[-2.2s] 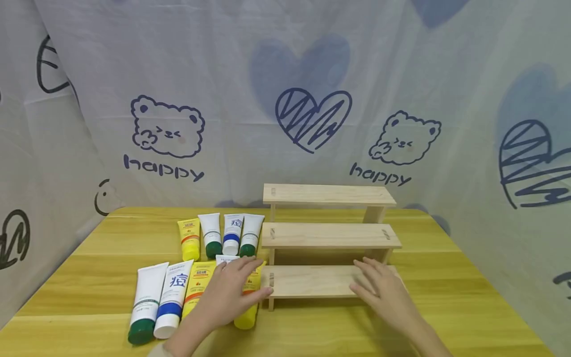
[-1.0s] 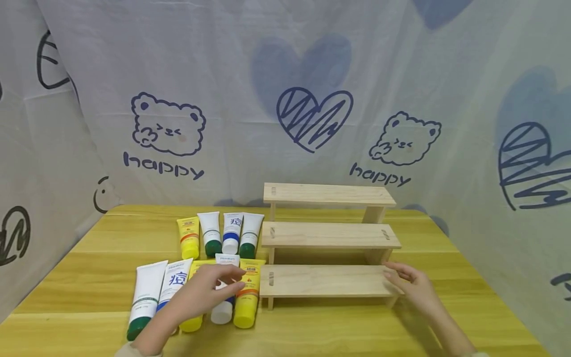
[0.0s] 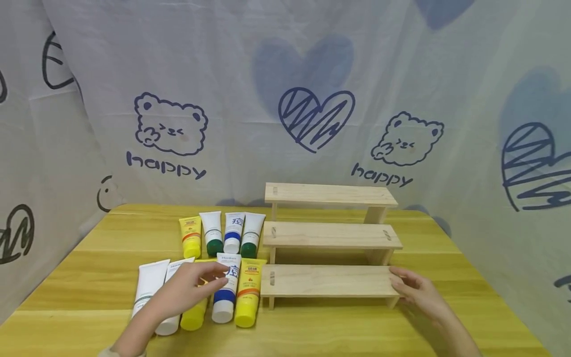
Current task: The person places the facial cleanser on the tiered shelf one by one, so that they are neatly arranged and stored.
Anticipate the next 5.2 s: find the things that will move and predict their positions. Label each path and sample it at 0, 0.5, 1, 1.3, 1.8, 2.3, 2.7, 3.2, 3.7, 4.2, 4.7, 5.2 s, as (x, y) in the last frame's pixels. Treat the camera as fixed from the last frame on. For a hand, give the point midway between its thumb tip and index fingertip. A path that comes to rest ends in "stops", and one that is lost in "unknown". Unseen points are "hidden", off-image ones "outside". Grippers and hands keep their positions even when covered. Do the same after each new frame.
white tube with green cap: (147, 290) (147, 290) (147, 290) (147, 290) (147, 290) (147, 290) (144, 302) (142, 303) (143, 301) (141, 294) (140, 285) (153, 275)
left hand: (232, 270) (219, 267) (189, 260) (173, 262) (156, 273) (156, 279) (157, 276) (159, 277) (161, 276) (158, 275) (157, 267) (169, 257)

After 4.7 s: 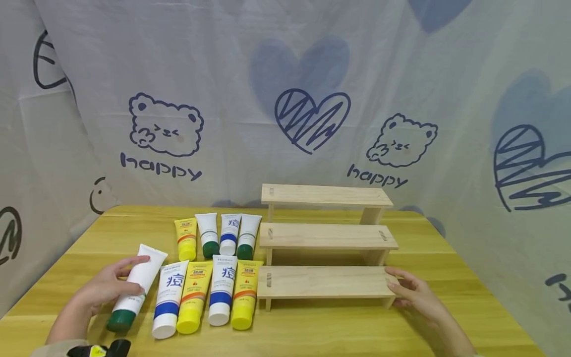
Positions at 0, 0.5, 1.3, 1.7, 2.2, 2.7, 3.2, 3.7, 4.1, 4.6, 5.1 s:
white tube with green cap: (137, 288) (151, 277) (183, 262) (205, 255) (230, 248) (263, 231) (288, 220) (317, 201) (328, 178) (332, 165) (345, 165)
left hand: (152, 269) (164, 260) (192, 246) (213, 241) (237, 235) (265, 219) (290, 209) (317, 192) (326, 174) (334, 165) (343, 170)

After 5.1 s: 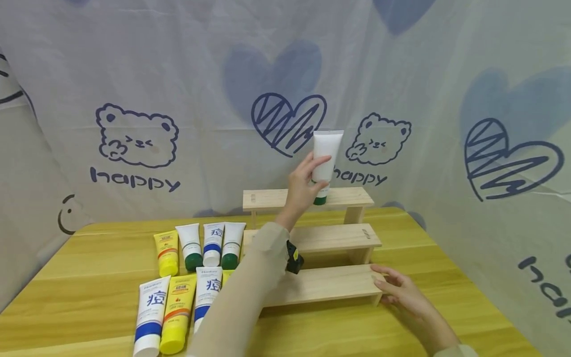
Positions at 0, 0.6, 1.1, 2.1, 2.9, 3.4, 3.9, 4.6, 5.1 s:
white tube with green cap: (324, 167) (322, 166) (327, 164) (344, 161) stops
left hand: (323, 171) (311, 172) (316, 183) (331, 182) (326, 181) (316, 187) (301, 196) (275, 212) (246, 226)

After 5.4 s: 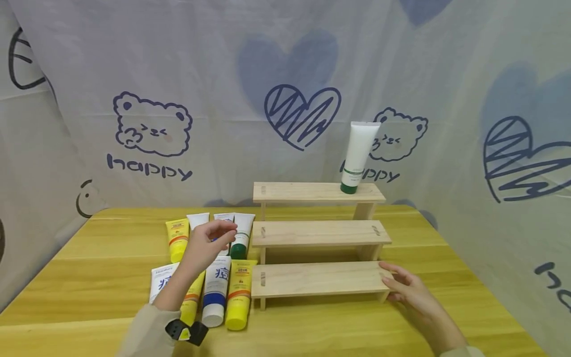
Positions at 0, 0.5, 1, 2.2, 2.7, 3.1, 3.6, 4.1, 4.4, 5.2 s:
white tube with blue band: (161, 289) (161, 289) (161, 289) (161, 289) (159, 305) (160, 305) (160, 304) (157, 301) (152, 297) (165, 274)
left hand: (237, 227) (207, 242) (178, 258) (173, 279) (174, 277) (177, 276) (178, 276) (175, 275) (171, 272) (181, 249)

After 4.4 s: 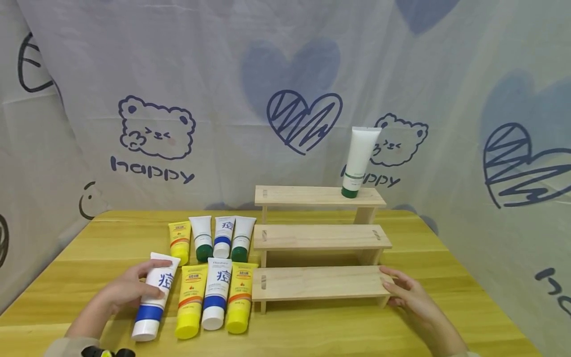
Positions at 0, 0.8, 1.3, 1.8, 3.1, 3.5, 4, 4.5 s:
white tube with blue band: (154, 297) (167, 274) (186, 262) (211, 251) (278, 210) (290, 188) (294, 163) (299, 162)
left hand: (172, 274) (182, 251) (198, 240) (221, 232) (280, 196) (291, 177) (296, 159) (303, 159)

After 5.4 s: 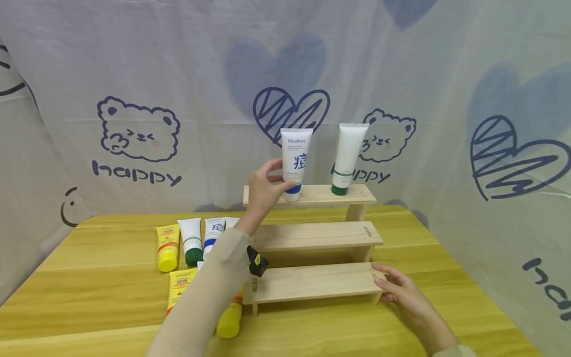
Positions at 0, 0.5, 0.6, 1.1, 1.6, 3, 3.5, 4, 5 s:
white tube with blue band: (294, 164) (304, 161) (308, 160) stops
left hand: (289, 171) (296, 175) (299, 174) (300, 176) (292, 177) (251, 203) (222, 218) (196, 242) (179, 277)

